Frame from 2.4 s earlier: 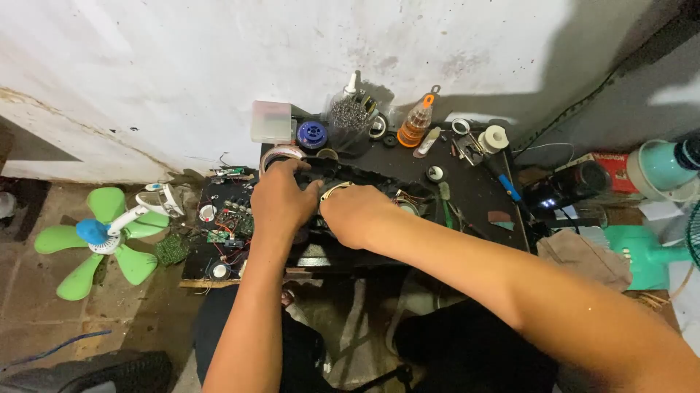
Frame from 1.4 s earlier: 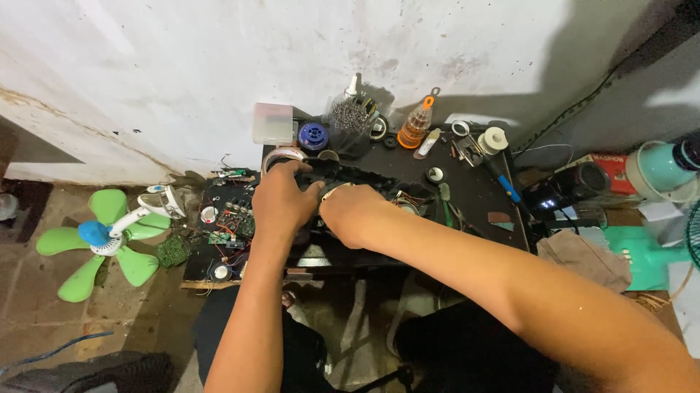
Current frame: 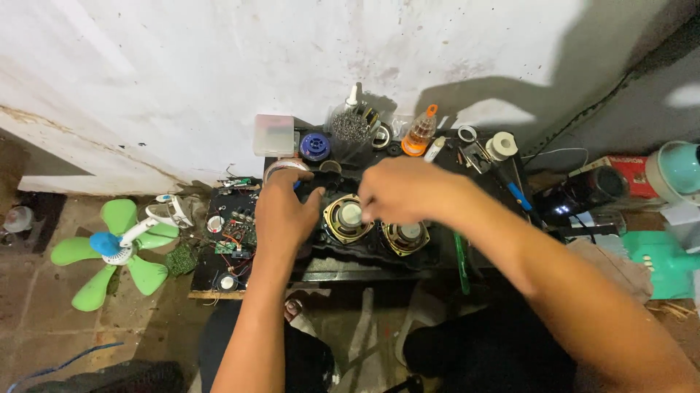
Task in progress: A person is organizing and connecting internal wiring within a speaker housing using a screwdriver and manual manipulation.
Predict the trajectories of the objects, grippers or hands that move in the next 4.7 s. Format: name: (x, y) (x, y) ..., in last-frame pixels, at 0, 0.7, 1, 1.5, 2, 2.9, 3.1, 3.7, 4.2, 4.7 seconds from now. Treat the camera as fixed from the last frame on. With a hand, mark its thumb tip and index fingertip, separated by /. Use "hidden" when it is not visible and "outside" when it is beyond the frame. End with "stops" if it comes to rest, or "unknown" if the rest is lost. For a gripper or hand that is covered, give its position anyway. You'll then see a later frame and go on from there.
red-handled screwdriver: (364, 203) (368, 183) (367, 183) hidden hidden hidden (368, 194) hidden hidden hidden
left hand: (319, 190)/(308, 176) (339, 204)/(332, 179) (339, 204)/(333, 179) (339, 204)/(333, 179) (341, 212)/(332, 180) (342, 212)/(331, 177) (344, 215)/(330, 178) (342, 215)/(330, 177) (342, 215)/(330, 179) (318, 183)/(325, 170)
right hand: (365, 215)/(368, 217) (374, 180)/(376, 176) (371, 180)/(377, 178) (362, 179)/(362, 176) (364, 181)/(371, 186) (370, 184)/(363, 180) (374, 201)/(370, 196) (362, 237)/(362, 231) (360, 235)/(365, 231) (355, 236)/(353, 242)

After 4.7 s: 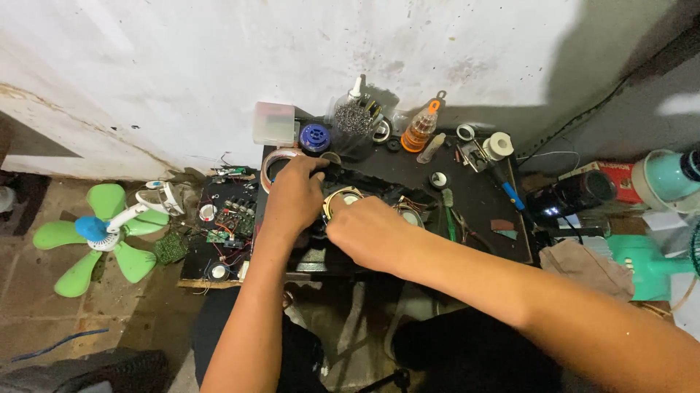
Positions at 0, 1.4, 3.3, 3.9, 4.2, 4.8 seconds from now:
red-handled screwdriver: hidden hidden (444, 178) (483, 177) stops
left hand: (318, 175)/(326, 162) (324, 176)/(328, 162) (457, 272)/(486, 210) (432, 180)/(440, 173) (438, 187)/(444, 171) (312, 133)/(314, 123)
right hand: (353, 229)/(352, 234) (365, 228)/(360, 223) (439, 178)/(442, 173) (450, 179)/(448, 173) stops

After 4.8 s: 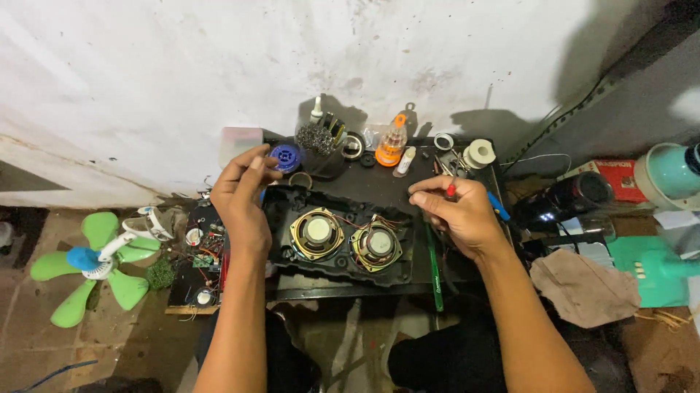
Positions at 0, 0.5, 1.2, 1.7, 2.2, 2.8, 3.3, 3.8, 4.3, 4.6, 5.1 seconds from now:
red-handled screwdriver: (451, 189) (460, 175) (449, 178) (447, 174) (462, 170) (456, 171) (456, 175) (448, 183) (441, 184) (425, 188) (422, 189)
red and black wires with white connector: (375, 218) (375, 218) (375, 218) (375, 218) (375, 218) (377, 215) (366, 213) (342, 195) (373, 206) stops
left hand: (261, 158)/(267, 147) (267, 159)/(271, 147) (270, 161)/(271, 149) (288, 165)/(289, 153) (333, 179)/(332, 168) (376, 222)/(366, 221) (365, 220)/(367, 201) (342, 207)/(345, 197) (352, 187)/(348, 162) (386, 205)/(390, 187) (384, 201)/(388, 194)
right hand: (414, 195)/(413, 186) (435, 187)/(427, 176) (429, 187)/(429, 178) (423, 185)/(423, 176) (435, 177)/(433, 170) (434, 177)/(429, 171) (433, 183)/(432, 174) (424, 197)/(423, 184) (411, 197)/(411, 187) (391, 207)/(393, 198) (387, 204)/(392, 194)

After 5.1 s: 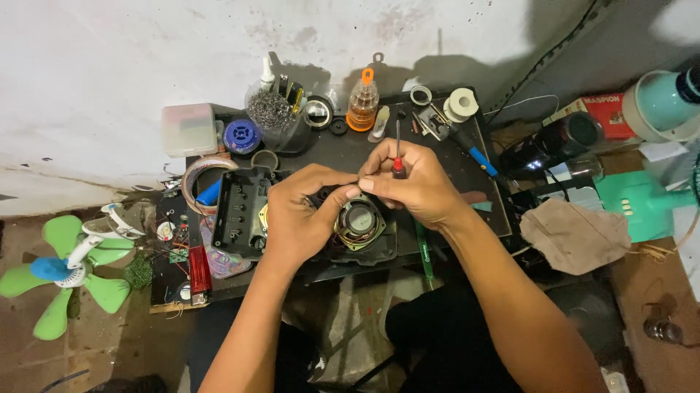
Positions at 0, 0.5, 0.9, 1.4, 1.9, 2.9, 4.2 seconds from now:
red-handled screwdriver: (398, 163) (370, 179) (367, 178) (368, 180) (375, 192) (366, 196) (420, 172)
left hand: (355, 183)/(359, 175) (323, 169)/(325, 165) (325, 171)/(328, 166) (325, 171)/(327, 166) (335, 183)/(336, 179) (340, 188)/(340, 184) (341, 219)/(337, 205)
right hand: (360, 185)/(365, 172) (377, 185)/(360, 166) (373, 188)/(358, 170) (373, 187)/(358, 170) (378, 195)/(357, 176) (377, 199)/(347, 183) (414, 169)/(388, 146)

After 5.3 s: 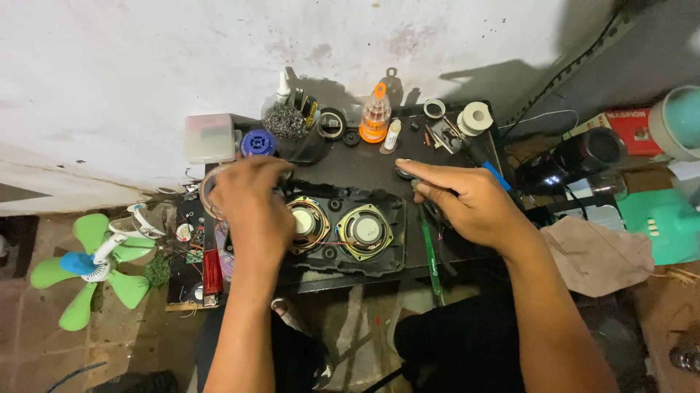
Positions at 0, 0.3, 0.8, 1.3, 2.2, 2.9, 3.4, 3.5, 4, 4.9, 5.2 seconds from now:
red-handled screwdriver: (431, 184) (433, 183) (434, 183) (435, 183) (434, 185) (433, 188) (431, 192) (426, 196) (393, 208) hidden hidden
red and black wires with white connector: (293, 198) (262, 214) stops
left hand: (274, 198)/(292, 169) (351, 243)/(361, 216) (367, 248)/(359, 219) (366, 249)/(357, 219) (369, 239)/(359, 211) (372, 246)/(363, 215) (369, 246)/(362, 216) (367, 245)/(362, 215) (359, 245)/(357, 213) (328, 207)/(326, 194) (339, 219)/(337, 199)
right hand: (426, 186)/(402, 162) (427, 184)/(403, 161) (428, 183)/(404, 161) (429, 183)/(405, 161) (428, 185)/(403, 163) (425, 190)/(400, 170) (421, 194)/(395, 174) (418, 200)/(390, 182) (398, 209)/(376, 201) (396, 207)/(395, 217) (397, 207)/(390, 212)

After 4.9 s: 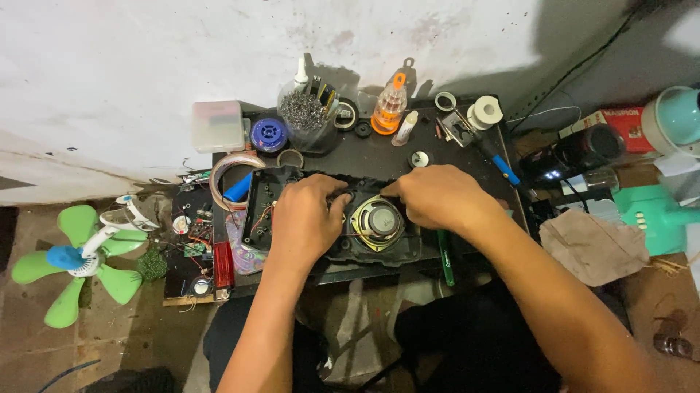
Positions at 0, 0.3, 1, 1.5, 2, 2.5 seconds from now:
left hand: (345, 197)/(343, 185) (358, 210)/(355, 190) (388, 249)/(372, 211) (386, 247)/(373, 204) stops
right hand: (413, 198)/(412, 208) (415, 199)/(406, 203) (399, 193)/(401, 198) (385, 176)/(396, 194) (392, 178)/(399, 186) (390, 184)/(402, 183)

